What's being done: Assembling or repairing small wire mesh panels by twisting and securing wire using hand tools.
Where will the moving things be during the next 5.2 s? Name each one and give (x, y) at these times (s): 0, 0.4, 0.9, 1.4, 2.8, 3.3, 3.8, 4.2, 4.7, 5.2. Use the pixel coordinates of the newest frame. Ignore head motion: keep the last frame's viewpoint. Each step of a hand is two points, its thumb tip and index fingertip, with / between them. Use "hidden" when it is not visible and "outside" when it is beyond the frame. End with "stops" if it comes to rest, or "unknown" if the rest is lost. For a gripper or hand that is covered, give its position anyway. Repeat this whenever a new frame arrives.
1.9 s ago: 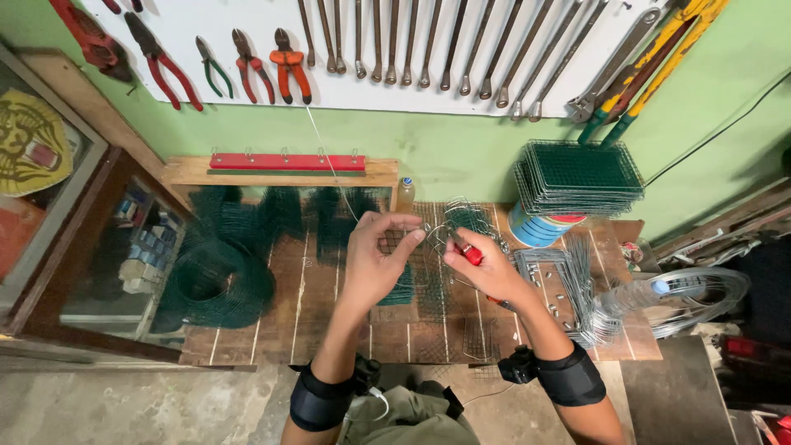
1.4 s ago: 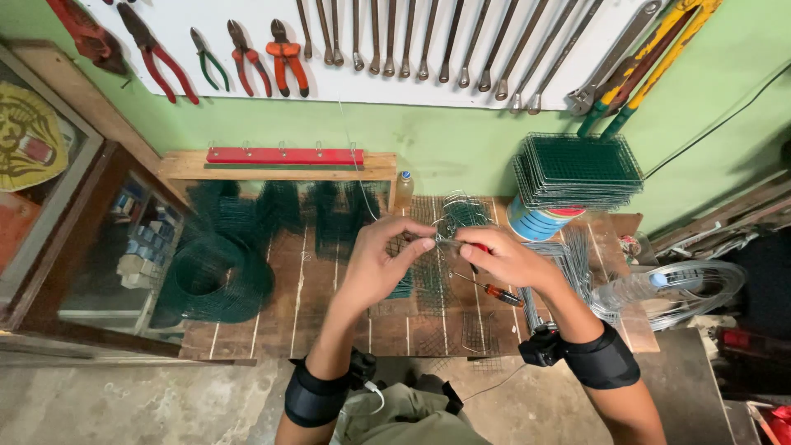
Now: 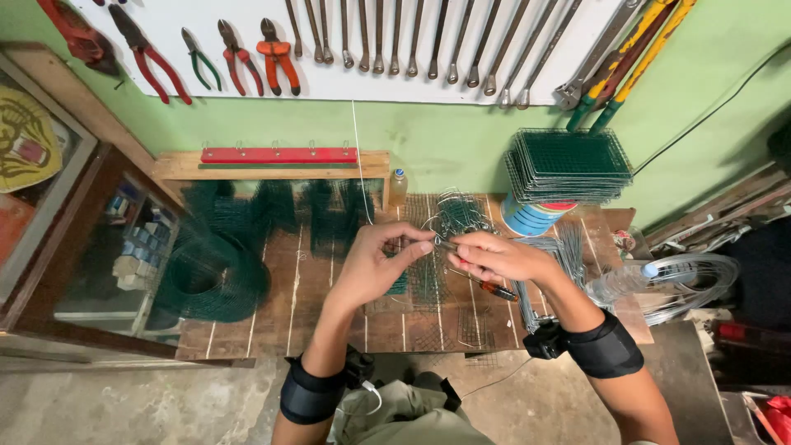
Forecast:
red-handled pliers: (455, 250) (455, 251) (469, 245) (468, 242) (453, 294) stops
orange and black screwdriver: (489, 287) (489, 287) (489, 287) (489, 287) (489, 287) (489, 287) (489, 287) (489, 287) (494, 282) (520, 270)
small mesh panel with bent wire: (395, 245) (396, 247) (403, 248) (405, 248) (408, 235) (427, 225) (430, 226) (453, 217) (446, 221) (442, 228)
left hand: (429, 246)/(432, 235) (431, 248)/(434, 237) (435, 248)/(435, 239) (435, 246)/(435, 235) (431, 237)/(428, 203) (442, 228)/(420, 221) (463, 226)/(440, 186) (477, 233)/(437, 180) (469, 234)/(419, 181) (465, 239)/(414, 191)
right hand: (458, 250)/(460, 270) (458, 251)/(459, 271) (455, 250)/(473, 245) (452, 247)/(470, 237) (443, 229)/(428, 230) (474, 216)/(476, 211) (453, 241)/(449, 239) (457, 311)/(460, 292) (479, 301)/(477, 281) (482, 288)/(490, 280)

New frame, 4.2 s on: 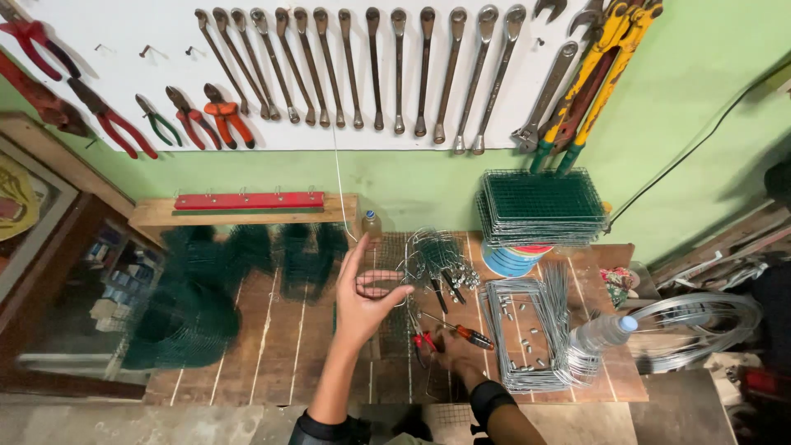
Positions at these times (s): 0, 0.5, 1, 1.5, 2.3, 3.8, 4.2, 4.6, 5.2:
red-handled pliers: (423, 339) (423, 339) (423, 339) (415, 342) (436, 310) (428, 290) (426, 295) (427, 304) (436, 315)
orange and black screwdriver: (463, 331) (460, 329) (466, 325) (446, 345) stops
small mesh panel with bent wire: (383, 272) (377, 275) (372, 284) (366, 286) (357, 276) (377, 280) (380, 282) (383, 285) (386, 285)
left hand: (407, 289)/(367, 234) (402, 289)/(350, 235) (396, 295)/(343, 245) (392, 299)/(335, 249) (384, 289)/(323, 240) (403, 294)/(362, 243) (407, 298)/(369, 245) (405, 304)/(378, 250) (410, 307)/(376, 246)
right hand: (432, 357)/(438, 336) (461, 344)/(460, 322) (461, 331)/(472, 322) (413, 352)/(422, 333) (437, 316)/(431, 311) (444, 291)/(430, 268) (444, 291)/(434, 268) (447, 294)/(439, 280) (428, 288)/(449, 289)

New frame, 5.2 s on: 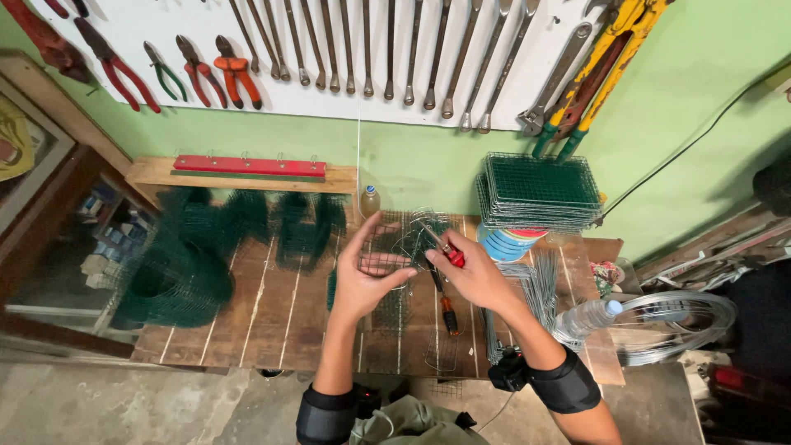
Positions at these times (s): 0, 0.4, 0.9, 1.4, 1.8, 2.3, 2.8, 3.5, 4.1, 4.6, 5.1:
red-handled pliers: (449, 252) (436, 252) (453, 240) (458, 234) (451, 236) (436, 313) (429, 310) stops
orange and black screwdriver: (446, 307) (446, 307) (446, 307) (446, 307) (446, 307) (446, 307) (445, 311) (440, 298) (281, 240) (193, 243) (172, 251)
small mesh panel with bent wire: (388, 250) (384, 252) (385, 251) (388, 251) (391, 252) (378, 251) (365, 253) (314, 250) (299, 249) stops
left hand: (411, 271)/(380, 211) (402, 271)/(373, 213) (405, 268)/(371, 212) (409, 271)/(380, 214) (398, 254)/(382, 219) (382, 259)/(354, 223) (369, 259)/(341, 225) (306, 244)/(282, 212) (293, 238)/(275, 206) (289, 243)/(277, 211) (296, 247)/(285, 213)
right hand: (429, 256)/(449, 258) (421, 252)/(439, 257) (432, 241)/(431, 236) (432, 236)/(429, 231) (431, 239)/(426, 229) (430, 321)/(429, 310) (443, 339)/(455, 313) (498, 310)/(502, 320) (452, 271)/(458, 275) (375, 271)/(378, 236) (389, 270)/(388, 246)

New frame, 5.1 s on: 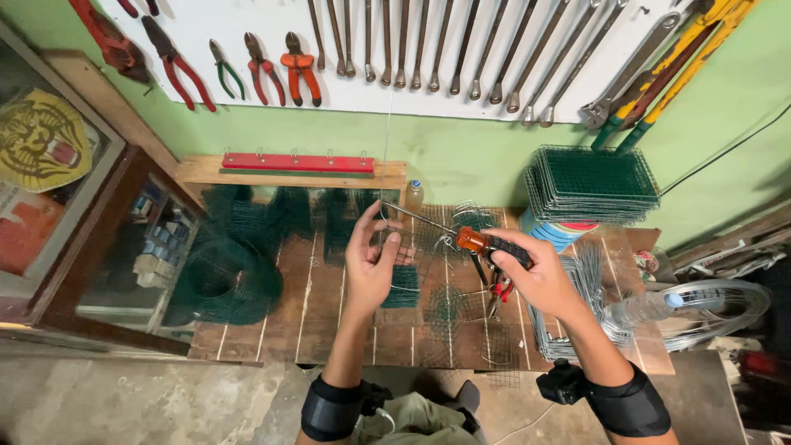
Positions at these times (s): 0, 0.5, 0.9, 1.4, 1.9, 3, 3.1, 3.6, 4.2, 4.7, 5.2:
orange and black screwdriver: (472, 240) (509, 246) (534, 275) (508, 269) (489, 302) (452, 299) (447, 301) (455, 299) (473, 288) (491, 286) (524, 286)
left hand: (395, 236)/(379, 202) (406, 242)/(388, 210) (405, 244)/(388, 215) (397, 236)/(385, 217) (385, 232)/(384, 223) (373, 239)/(373, 229) (375, 239)/(376, 229) (378, 238)/(378, 229) (383, 239)/(383, 229) (385, 238)/(386, 232) (397, 239)/(398, 237)
right hand: (494, 256)/(488, 233) (512, 236)/(494, 233) (490, 268)/(484, 242) (486, 263)/(463, 234) (471, 280)/(454, 247) (471, 272)/(462, 225) (471, 271)/(455, 231) (474, 270)/(455, 242) (475, 271)/(454, 246) (473, 282)/(457, 247) (483, 282)/(465, 254)

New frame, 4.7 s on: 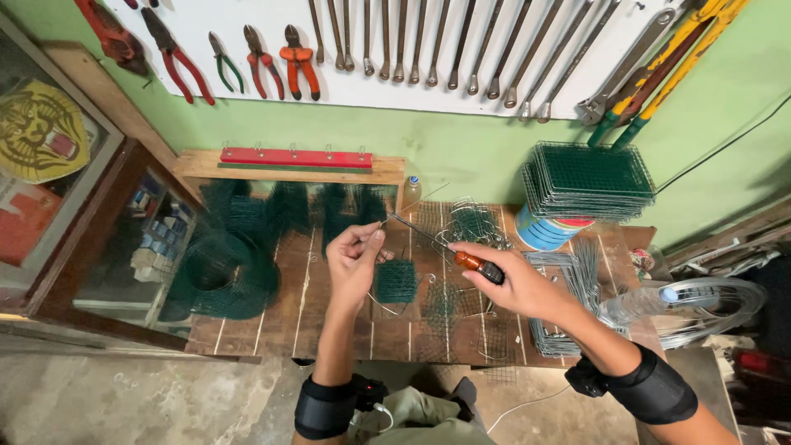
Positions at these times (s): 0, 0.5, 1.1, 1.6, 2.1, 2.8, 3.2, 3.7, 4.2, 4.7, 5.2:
orange and black screwdriver: (467, 260) (475, 259) (468, 256) (462, 243) (472, 251) (497, 237) (473, 225) (445, 181) (434, 235) (430, 237) (430, 242)
small mesh panel with bent wire: (383, 248) (390, 246) (389, 244) (389, 245) (387, 244) (385, 246) (382, 238) (385, 235) (369, 226) (365, 225) (361, 232)
left hand: (380, 234)/(382, 227) (392, 234)/(394, 232) (388, 229)/(390, 224) (391, 229)/(393, 226) (392, 224)/(394, 222) (395, 216)/(400, 213) (389, 208)/(394, 205) (391, 212)/(389, 209) (364, 198)/(368, 190) (358, 202)/(359, 192) (354, 207)/(356, 198)
right hand: (467, 277)/(451, 242) (477, 277)/(459, 249) (471, 272)/(452, 245) (478, 267)/(459, 236) (502, 270)/(453, 244) (527, 251)/(512, 226) (457, 246)/(472, 237) (416, 195)/(432, 189) (430, 246)/(430, 215) (427, 247)/(424, 219) (433, 254)/(424, 229)

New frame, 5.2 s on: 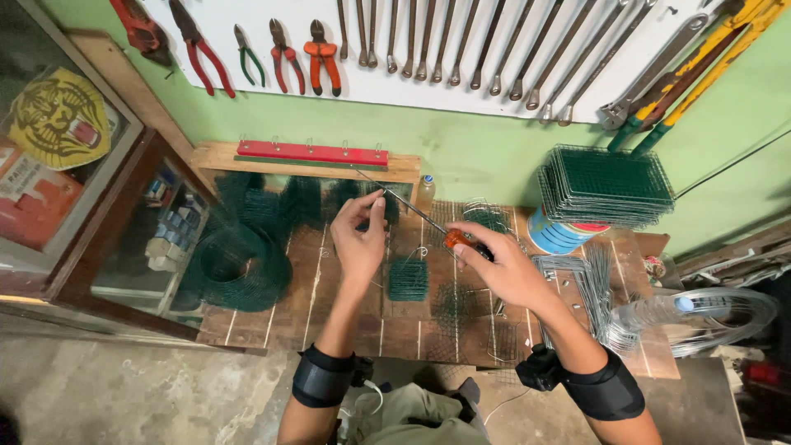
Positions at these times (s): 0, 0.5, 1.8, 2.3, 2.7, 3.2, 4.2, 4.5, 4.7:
orange and black screwdriver: (456, 239) (473, 244) (525, 246) (527, 260) (526, 270) (528, 277) (541, 284) (555, 286) (555, 292)
small mesh panel with bent wire: (386, 226) (402, 233) (451, 235) (457, 244) (458, 255) (460, 257) (476, 256) (480, 256) (483, 254)
left hand: (381, 201)/(381, 193) (398, 208)/(399, 200) (446, 213)/(444, 205) (451, 222)/(451, 216) (452, 235)/(455, 228) (454, 239)/(456, 234) (475, 239)/(478, 230) (478, 243)/(480, 235) (483, 241)/(485, 233)
right hand: (459, 250)/(450, 226) (477, 254)/(464, 233) (525, 258)/(518, 227) (526, 268)/(515, 239) (531, 278)/(517, 255) (533, 292)/(515, 267) (545, 299)/(529, 268) (553, 303)/(545, 271) (551, 308)/(546, 275)

